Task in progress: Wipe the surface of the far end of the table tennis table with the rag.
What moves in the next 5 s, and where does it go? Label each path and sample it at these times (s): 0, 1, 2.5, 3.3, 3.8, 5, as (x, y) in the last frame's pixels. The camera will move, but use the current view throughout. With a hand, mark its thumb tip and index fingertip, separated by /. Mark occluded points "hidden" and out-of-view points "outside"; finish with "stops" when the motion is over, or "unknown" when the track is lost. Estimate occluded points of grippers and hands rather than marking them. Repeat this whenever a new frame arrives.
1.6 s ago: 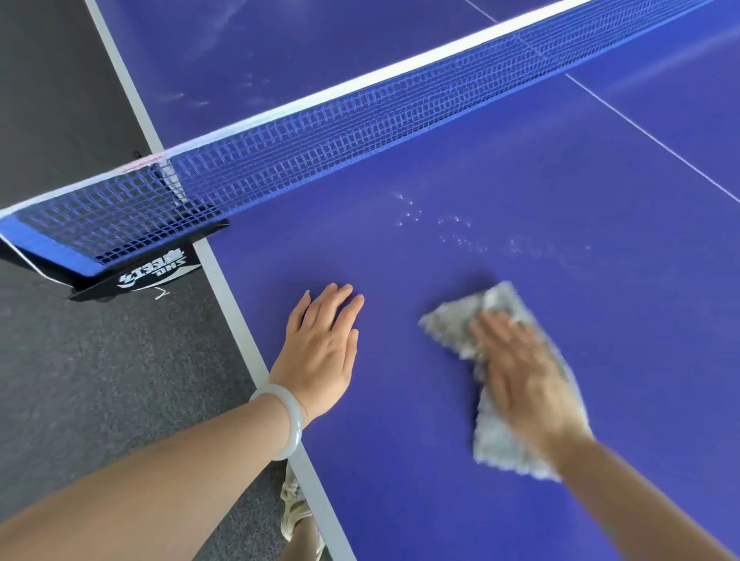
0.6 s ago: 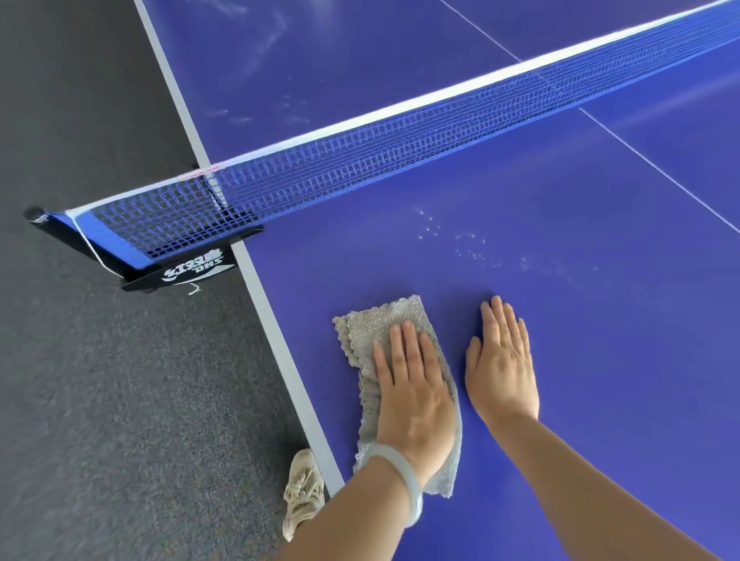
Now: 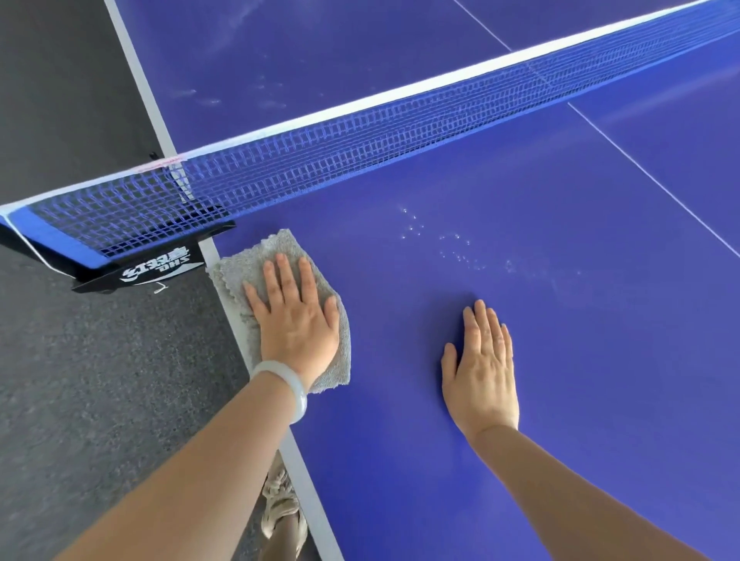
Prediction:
gray rag: (287, 312) (255, 289) (321, 343) (325, 261) (333, 266) (540, 291)
left hand: (326, 295)/(294, 260) (287, 270)/(265, 239) (355, 334)/(359, 291) (274, 245)/(279, 218) (275, 248)/(277, 220) (406, 208)/(408, 185)
right hand: (453, 346)/(473, 310) (392, 344)/(386, 303) (390, 337)/(382, 302) (295, 236)/(299, 205) (306, 243)/(316, 211) (515, 270)/(520, 234)

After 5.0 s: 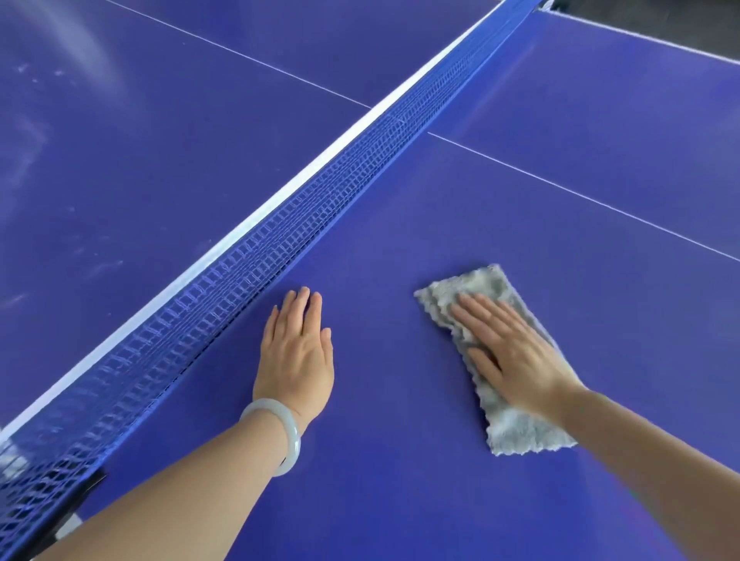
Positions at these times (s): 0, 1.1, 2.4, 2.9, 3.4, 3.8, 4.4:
gray rag: (506, 361) (409, 236) (416, 215) (474, 212) (517, 280) (516, 279) (596, 332)
left hand: (321, 328)/(311, 296) (318, 327)/(310, 296) (385, 255)/(374, 225) (384, 256)/(372, 228) (381, 259)/(370, 234) (476, 314)/(462, 282) (479, 318)/(458, 288)
right hand: (469, 346)/(455, 303) (379, 216)/(382, 190) (386, 199)/(378, 175) (455, 190)/(482, 176) (494, 253)/(503, 223) (496, 254)/(505, 224) (575, 301)/(597, 274)

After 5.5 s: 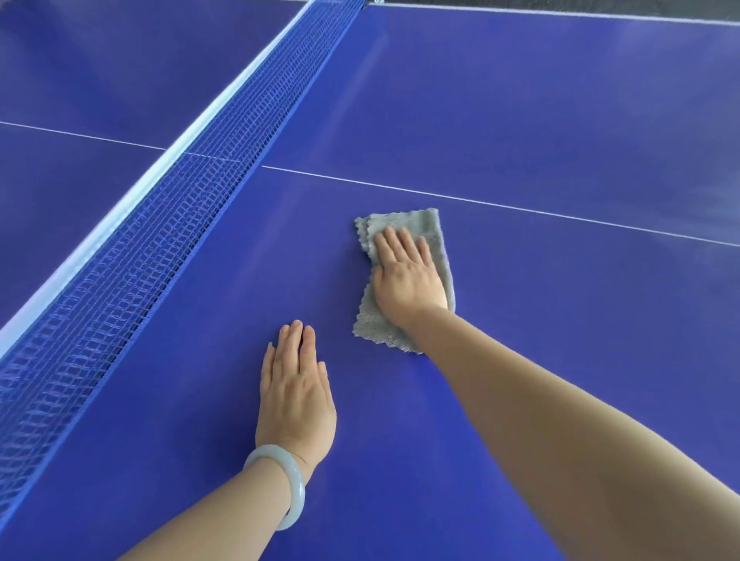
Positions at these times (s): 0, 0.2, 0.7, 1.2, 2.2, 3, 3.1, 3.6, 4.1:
gray rag: (406, 279) (497, 269) (430, 397) (579, 354) (581, 308) outside outside outside outside
left hand: (315, 363)/(305, 328) (314, 363)/(304, 329) (315, 366)/(304, 334) (392, 390)/(394, 357) (479, 392)/(469, 347) (471, 391)/(467, 347) (471, 391)/(468, 346) (464, 399)/(464, 363) outside
right hand: (382, 262)/(385, 230) (471, 250)/(473, 221) (400, 379)/(404, 335) (558, 329)/(560, 291) (554, 292)/(550, 256) outside outside outside outside

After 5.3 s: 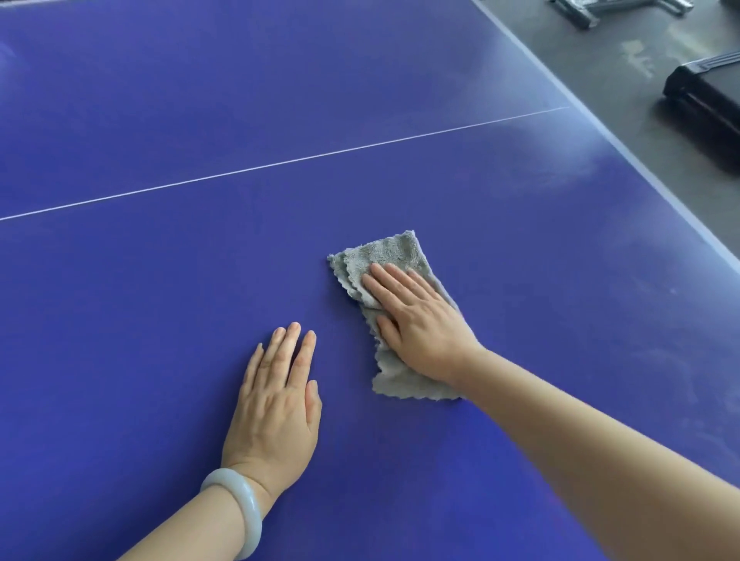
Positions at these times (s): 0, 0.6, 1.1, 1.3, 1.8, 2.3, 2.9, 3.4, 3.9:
gray rag: (402, 318) (533, 258) (435, 204) (491, 187) (466, 187) (541, 243) (570, 323) (650, 319) (673, 382)
left hand: (308, 380)/(304, 338) (419, 260)/(408, 225) (420, 255)/(404, 225) (422, 255)/(408, 223) (420, 257)/(405, 228) (421, 255)/(406, 226) (412, 265)/(403, 235) (531, 357)/(514, 316) (531, 358)/(514, 315)
right hand: (382, 311)/(372, 274) (511, 242)/(515, 206) (419, 198)/(403, 168) (472, 181)/(463, 153) (452, 181)/(442, 156) (526, 232)/(527, 199) (555, 313)/(547, 274) (630, 299)/(639, 263) (652, 366)/(648, 323)

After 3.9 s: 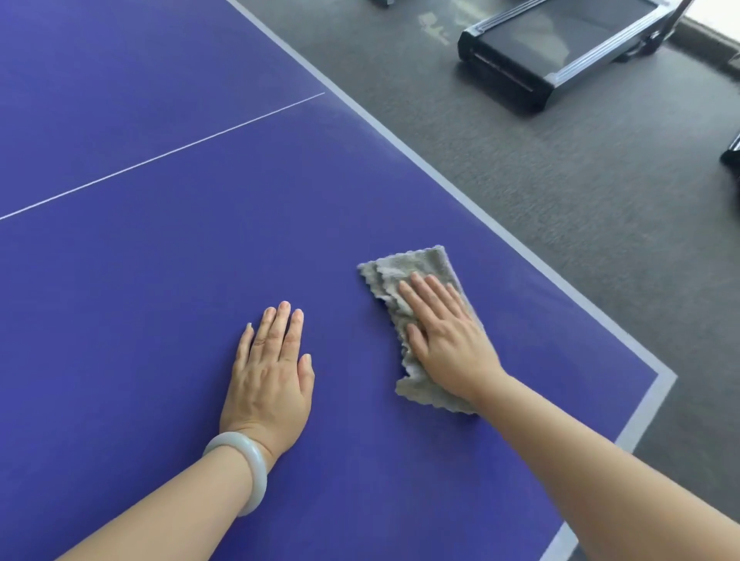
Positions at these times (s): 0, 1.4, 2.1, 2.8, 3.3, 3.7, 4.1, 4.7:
gray rag: (430, 329) (597, 362) (518, 421) (393, 428) (416, 450) outside outside outside
left hand: (302, 355)/(291, 316) (336, 413)/(330, 367) (336, 415)/(332, 368) outside/(116, 502) outside/(117, 505) outside/(92, 530) outside outside
right hand: (411, 322)/(405, 283) (582, 349)/(598, 320) (491, 410)/(513, 365) (371, 414)/(376, 365) (393, 440)/(405, 387) outside outside/(264, 491) outside

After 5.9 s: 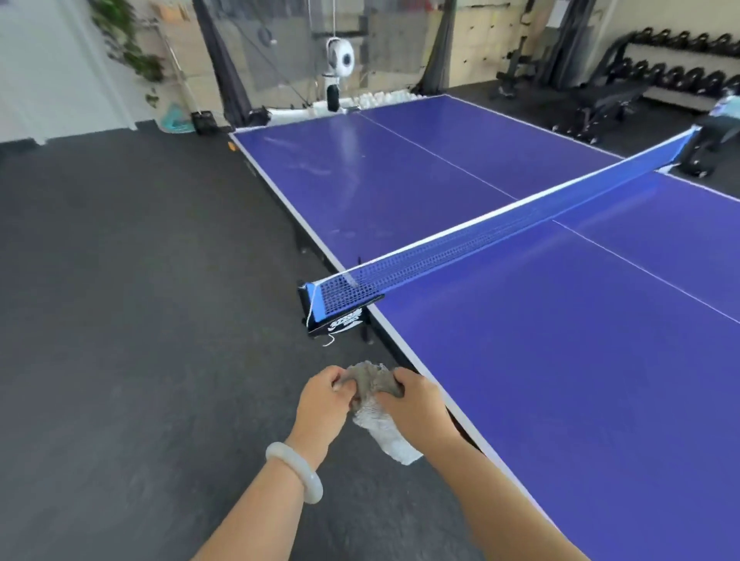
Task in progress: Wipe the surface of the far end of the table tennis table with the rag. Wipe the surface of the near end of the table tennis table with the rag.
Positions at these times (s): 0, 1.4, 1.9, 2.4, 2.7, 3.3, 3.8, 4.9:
gray rag: (377, 405) (244, 204) (306, 191) (364, 223) (372, 236) (386, 261) (368, 246) (404, 175)
left hand: (347, 383)/(353, 395) (242, 189)/(242, 183) (303, 185)/(306, 185) (348, 209)/(351, 212) (356, 232)/(360, 233) (387, 215)/(397, 209) (389, 215)/(400, 210) (408, 159)/(411, 166)
right hand: (385, 395)/(397, 401) (261, 201)/(254, 199) unknown

